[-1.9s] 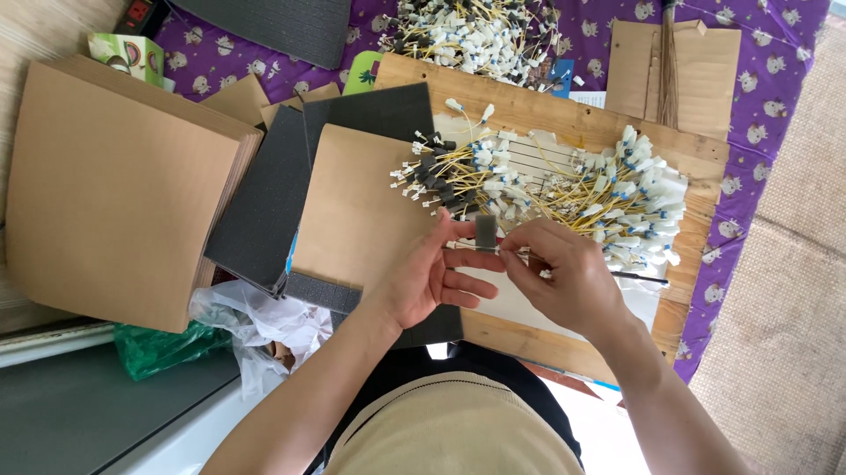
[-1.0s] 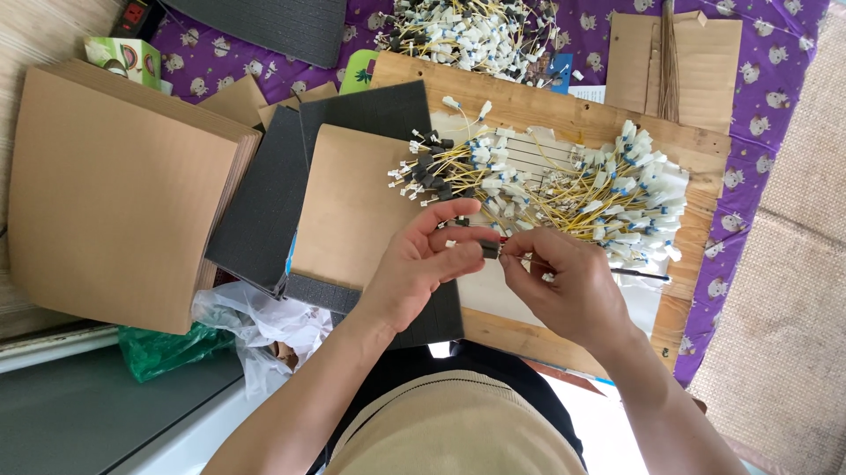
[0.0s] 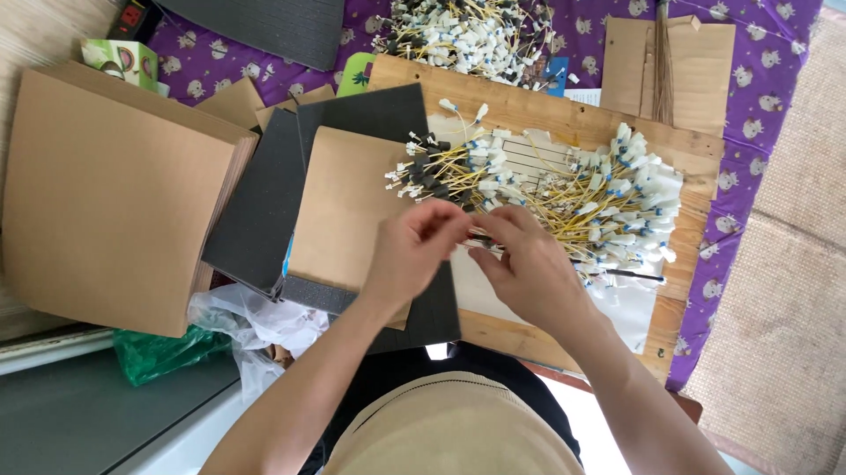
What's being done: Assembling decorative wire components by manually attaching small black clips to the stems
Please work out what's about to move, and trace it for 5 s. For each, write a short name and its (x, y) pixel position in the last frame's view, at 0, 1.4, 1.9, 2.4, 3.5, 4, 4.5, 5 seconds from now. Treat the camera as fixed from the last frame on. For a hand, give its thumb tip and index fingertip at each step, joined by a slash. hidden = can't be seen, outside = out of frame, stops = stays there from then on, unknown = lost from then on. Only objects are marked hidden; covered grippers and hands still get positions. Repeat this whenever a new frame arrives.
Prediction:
yellow wire with white connectors: (486, 232) (492, 239) (495, 241) (498, 243) (501, 250) (506, 258) (503, 273) (446, 150)
small black foam piece: hidden (427, 275) (479, 250) (482, 247) (487, 240) (491, 253) (492, 272) (423, 152)
left hand: (468, 224)/(469, 225) (419, 284)/(408, 271) (474, 254)/(470, 254) (480, 237)/(471, 248) (491, 251)/(479, 219) (482, 274)/(468, 194) (505, 293)/(503, 223) (416, 167)/(408, 146)
right hand: (481, 253)/(471, 221) (496, 248)/(497, 240) (497, 248)/(497, 240) (499, 250)/(497, 240) (507, 251)/(504, 252) (510, 263)/(507, 266) (508, 273)/(506, 280) (581, 171)/(568, 162)

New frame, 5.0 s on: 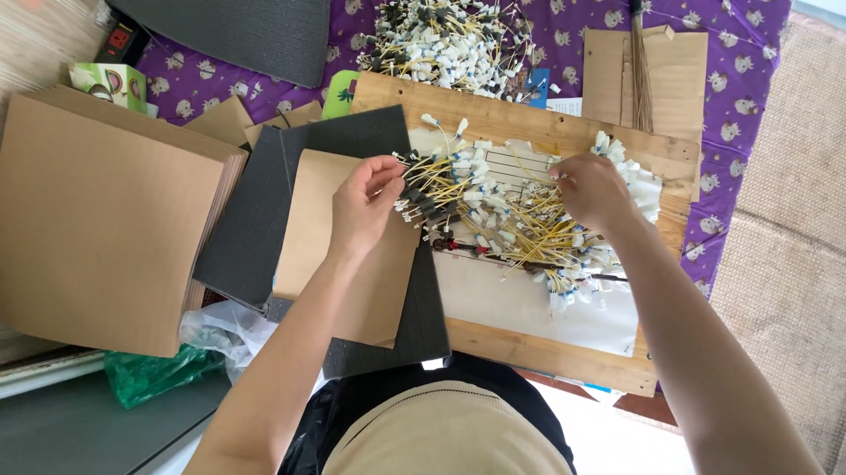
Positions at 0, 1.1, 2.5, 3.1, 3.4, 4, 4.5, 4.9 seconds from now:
yellow wire with white connectors: (553, 172) (478, 248) (481, 249) (484, 249) (483, 251) (490, 263) (493, 275) (491, 283)
small black foam piece: hidden hidden (464, 259) (470, 253) (470, 253) (476, 275) (475, 272) (470, 280)
left hand: (401, 181)/(393, 161) (339, 348)/(321, 346) (457, 270)/(455, 260) (467, 249)/(458, 253) (474, 265)/(474, 282) (480, 291)/(481, 254) (458, 267)/(463, 221) (462, 271)/(461, 226)
right hand: (563, 179)/(550, 171) (488, 263)/(479, 259) (484, 255)/(468, 237) (484, 256)/(469, 237) (486, 249)/(482, 247) (498, 266)/(495, 265) (498, 279)/(497, 279) (488, 283)/(485, 286)

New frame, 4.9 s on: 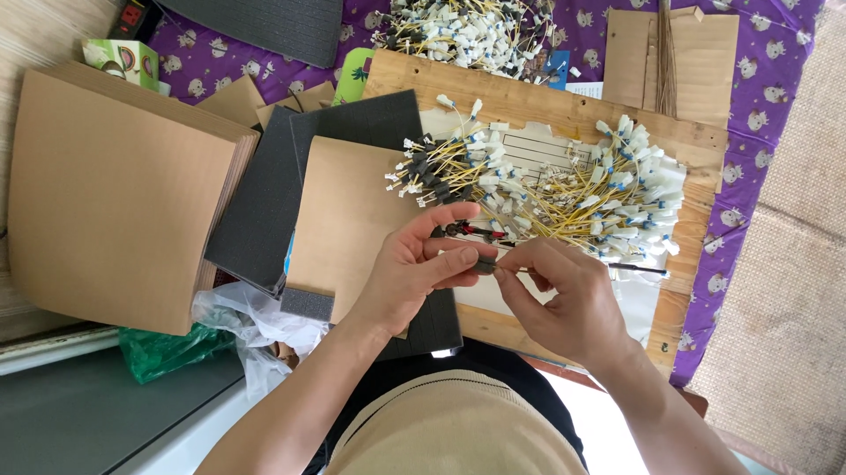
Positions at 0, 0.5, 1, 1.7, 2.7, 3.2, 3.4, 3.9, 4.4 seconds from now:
yellow wire with white connectors: (505, 269) (490, 223) hidden hidden hidden hidden hidden hidden hidden
small black foam piece: (484, 265) (460, 205) hidden hidden hidden hidden hidden hidden hidden
yellow wire with white connectors: hidden hidden (627, 143) (542, 236) (489, 232) (491, 234) (491, 233) (495, 237) (503, 244)
small black foam piece: hidden hidden hidden hidden (473, 251) (477, 244) (477, 241) (480, 238) (483, 225)
left hand: (475, 255)/(475, 210) (471, 208)/(463, 183) (370, 225)/(372, 227) (334, 344)/(308, 353) (466, 261)/(464, 252) (470, 252)/(466, 248) (473, 247)/(468, 245) (484, 235)/(479, 262) (440, 207)/(488, 227)
right hand: (503, 269)/(499, 271) (577, 211)/(565, 201) (643, 155)/(643, 158) (549, 223)/(538, 205) (492, 239)/(484, 225) (492, 239)/(483, 224) (492, 238)/(483, 224) (499, 244)/(491, 224) (502, 246)/(503, 247)

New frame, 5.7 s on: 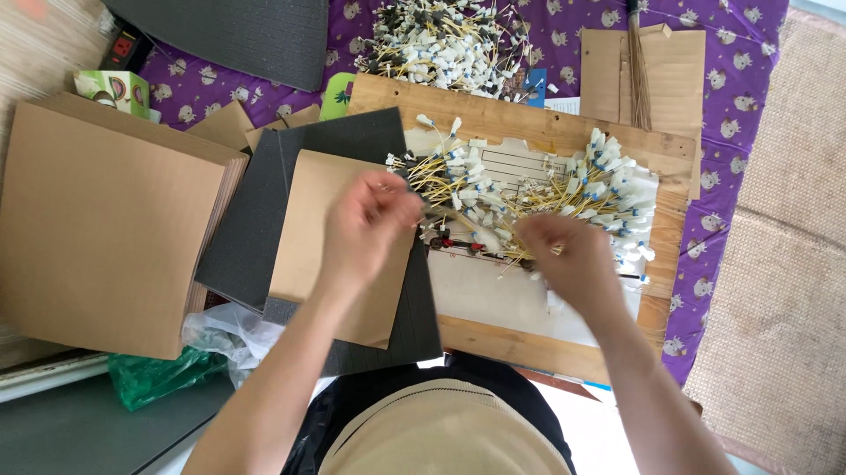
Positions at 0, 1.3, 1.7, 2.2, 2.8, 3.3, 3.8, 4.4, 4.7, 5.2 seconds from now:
yellow wire with white connectors: (456, 219) (400, 195) stops
small black foam piece: (426, 207) (381, 184) stops
yellow wire with white connectors: hidden (595, 270) (560, 269) (518, 271) (475, 247) (471, 245) (472, 246) (471, 248) (471, 259) (470, 263)
small black foam piece: hidden hidden hidden (335, 302) (375, 288) (456, 262) (460, 254) (457, 250) (458, 270) (456, 252)
yellow wire with white connectors: hidden (633, 300) (581, 328) (520, 360) stops
left hand: (416, 201)/(405, 183) (303, 343)/(268, 356) (313, 324)/(278, 337) (328, 304)/(310, 314) (367, 293)/(353, 295) (453, 270)/(443, 255) (458, 255)/(453, 258) (431, 246)/(470, 264) (450, 266)/(462, 252) (422, 231)/(447, 217)
right hand: (525, 235)/(519, 226) (583, 266)/(560, 223) (575, 272)/(561, 249) (534, 269)/(516, 268) (488, 248)/(477, 249) (475, 255)/(467, 241) (477, 252)/(469, 243) (479, 253)/(475, 250) (479, 265)/(474, 264) (474, 265)/(470, 264)

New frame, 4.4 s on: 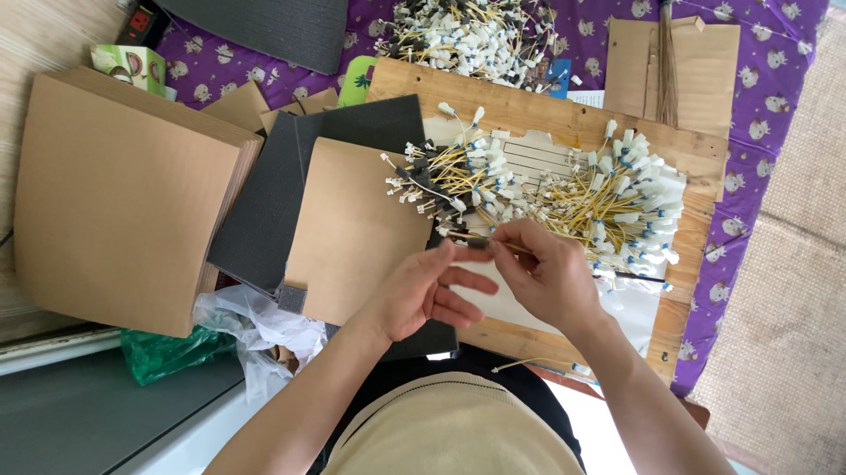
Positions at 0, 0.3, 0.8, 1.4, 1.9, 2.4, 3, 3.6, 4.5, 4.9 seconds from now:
yellow wire with white connectors: (492, 243) (492, 255) (492, 259) (496, 280) (431, 161) hidden hidden hidden hidden hidden
small black foam piece: (477, 244) (479, 265) (478, 247) (481, 277) (409, 158) hidden hidden hidden hidden hidden
yellow wire with white connectors: (537, 359) (537, 359) (537, 359) (537, 359) (518, 361) (527, 360) (522, 362) (487, 239) stops
small black foam piece: hidden hidden hidden hidden hidden hidden hidden (352, 268) (473, 246) (478, 246)
left hand: (452, 240)/(490, 259) (471, 260)/(483, 247) (444, 224)/(469, 210) (495, 288)/(500, 243) (405, 177)/(401, 144) (302, 318)/(309, 286) (299, 359)/(263, 351) (341, 287)/(342, 280) (475, 249)/(465, 251) (480, 255)/(471, 281)
right hand: (500, 249)/(496, 246) (501, 261)/(496, 260) (496, 261)/(493, 260) (498, 282)/(497, 292) (515, 356)/(509, 346) (543, 365)/(525, 362) (543, 373)/(532, 362) (494, 241)/(488, 236) (493, 245)/(486, 234) (498, 242)/(497, 240)

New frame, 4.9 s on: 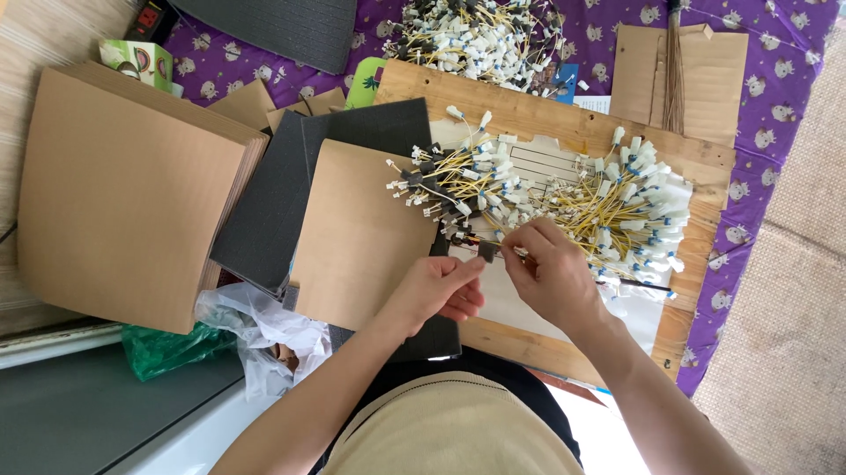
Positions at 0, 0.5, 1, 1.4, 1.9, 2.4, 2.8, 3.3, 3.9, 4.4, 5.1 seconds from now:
yellow wire with white connectors: (502, 247) (500, 263) (498, 270) (502, 278) (496, 281) (495, 289) (507, 277) (490, 281) (459, 275) (445, 184) hidden
small black foam piece: (486, 251) (486, 242) (482, 259) (483, 274) (485, 282) (466, 287) (495, 280) (498, 283) (464, 251) (414, 176) hidden
left hand: (489, 261)/(479, 286) (448, 218)/(487, 236) (476, 265)/(481, 227) (486, 299)/(480, 224) (496, 294)/(506, 263) (484, 297)/(480, 243) (479, 294)/(475, 239) (500, 296)/(505, 268) (464, 273)/(465, 273) (429, 176)/(435, 182) (302, 292)/(310, 271)
right hand: (506, 248)/(506, 246) (506, 263)/(504, 267) (509, 271)/(504, 277) (514, 281)/(506, 284) (504, 287)/(496, 295) (487, 292)/(483, 261) (509, 263)/(503, 269) (507, 261)/(502, 275) (593, 257)/(585, 270) (540, 323)/(540, 326) (576, 245)/(576, 247)

